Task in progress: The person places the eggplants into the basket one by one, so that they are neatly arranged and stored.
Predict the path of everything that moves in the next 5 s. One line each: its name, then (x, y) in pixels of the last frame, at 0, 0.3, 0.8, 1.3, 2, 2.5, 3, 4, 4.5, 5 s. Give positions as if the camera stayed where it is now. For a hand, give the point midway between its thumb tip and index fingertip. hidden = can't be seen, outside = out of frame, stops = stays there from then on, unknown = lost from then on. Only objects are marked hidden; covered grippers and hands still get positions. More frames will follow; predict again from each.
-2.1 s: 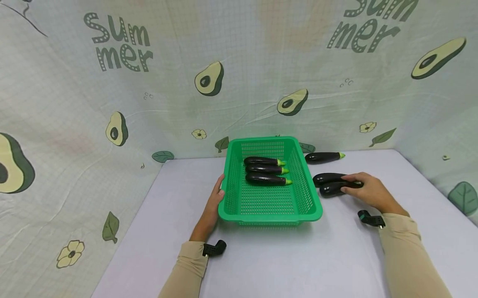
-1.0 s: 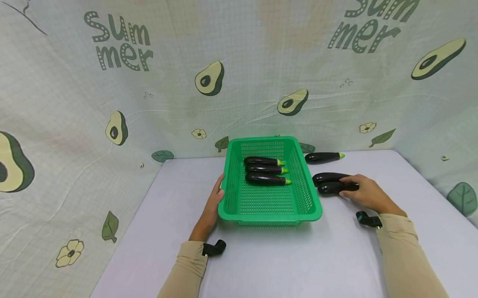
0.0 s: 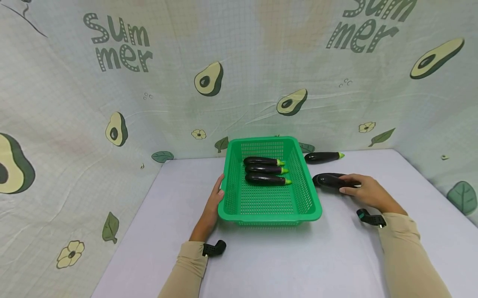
dark purple eggplant with green stem: (338, 183) (338, 181) (338, 179) (338, 178) (336, 176) (335, 172) (333, 169) (326, 164) (321, 165) (313, 163)
right hand: (343, 185) (344, 184) (345, 181) (345, 180) (345, 177) (344, 175) (343, 172) (335, 166) (330, 167) (322, 165)

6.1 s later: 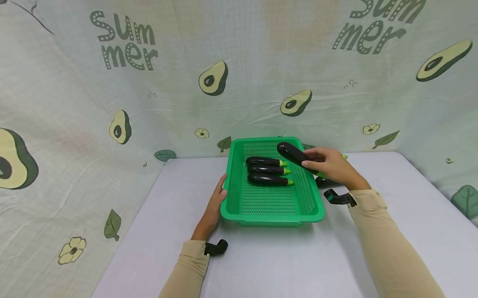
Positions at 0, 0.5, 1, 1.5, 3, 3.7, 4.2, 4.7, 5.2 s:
dark purple eggplant with green stem: (299, 157) (287, 157) (277, 160) (272, 163) (267, 180) (269, 183) (268, 183) stops
right hand: (305, 159) (293, 159) (283, 162) (277, 164) (271, 182) (273, 184) (271, 184) stops

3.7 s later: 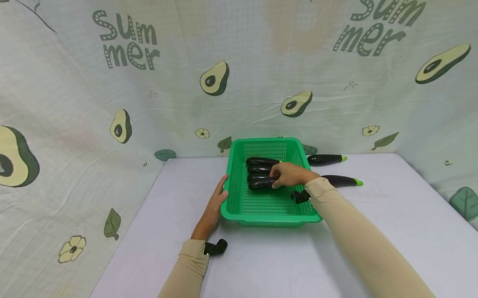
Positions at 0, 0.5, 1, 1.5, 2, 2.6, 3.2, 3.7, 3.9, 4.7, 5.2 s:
dark purple eggplant with green stem: (270, 183) (269, 184) (267, 184) (267, 186) (270, 193) stops
right hand: (273, 184) (271, 185) (270, 187) (269, 187) (270, 179) (287, 162) (304, 161) (317, 162) (324, 164) (337, 169) (348, 170)

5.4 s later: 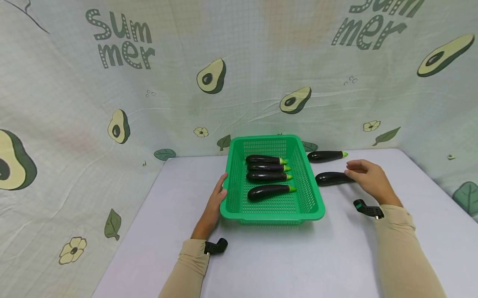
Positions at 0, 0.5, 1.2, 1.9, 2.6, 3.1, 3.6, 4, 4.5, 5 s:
dark purple eggplant with green stem: (336, 178) (336, 178) (335, 177) (335, 178) (336, 174) (339, 165) (340, 161) (336, 159) (332, 155) (325, 154)
right hand: (351, 167) (347, 171) (340, 175) (336, 177) (339, 174) (345, 164) (346, 161) (343, 158) (340, 154) (334, 153)

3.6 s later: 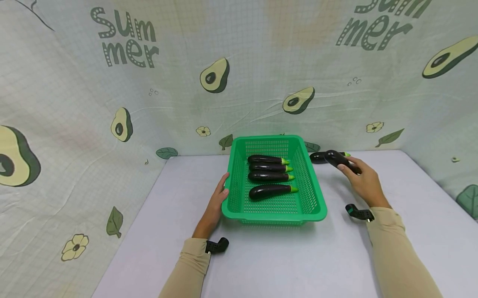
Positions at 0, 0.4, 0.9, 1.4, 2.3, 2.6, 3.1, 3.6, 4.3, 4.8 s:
dark purple eggplant with green stem: (343, 162) (340, 160) (336, 156) (328, 155) (311, 148) (305, 146) (292, 145) (279, 154) (270, 162) (270, 167)
right hand: (349, 162) (346, 159) (343, 155) (337, 154) (320, 148) (314, 146) (300, 146) (285, 153) (275, 162) (273, 168)

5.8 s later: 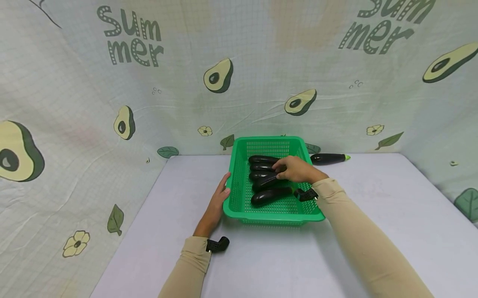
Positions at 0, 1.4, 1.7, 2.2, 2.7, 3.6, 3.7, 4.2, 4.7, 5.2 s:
right hand: (277, 174) (289, 157) (301, 150) (324, 148) (331, 151) (330, 154) (329, 155) stops

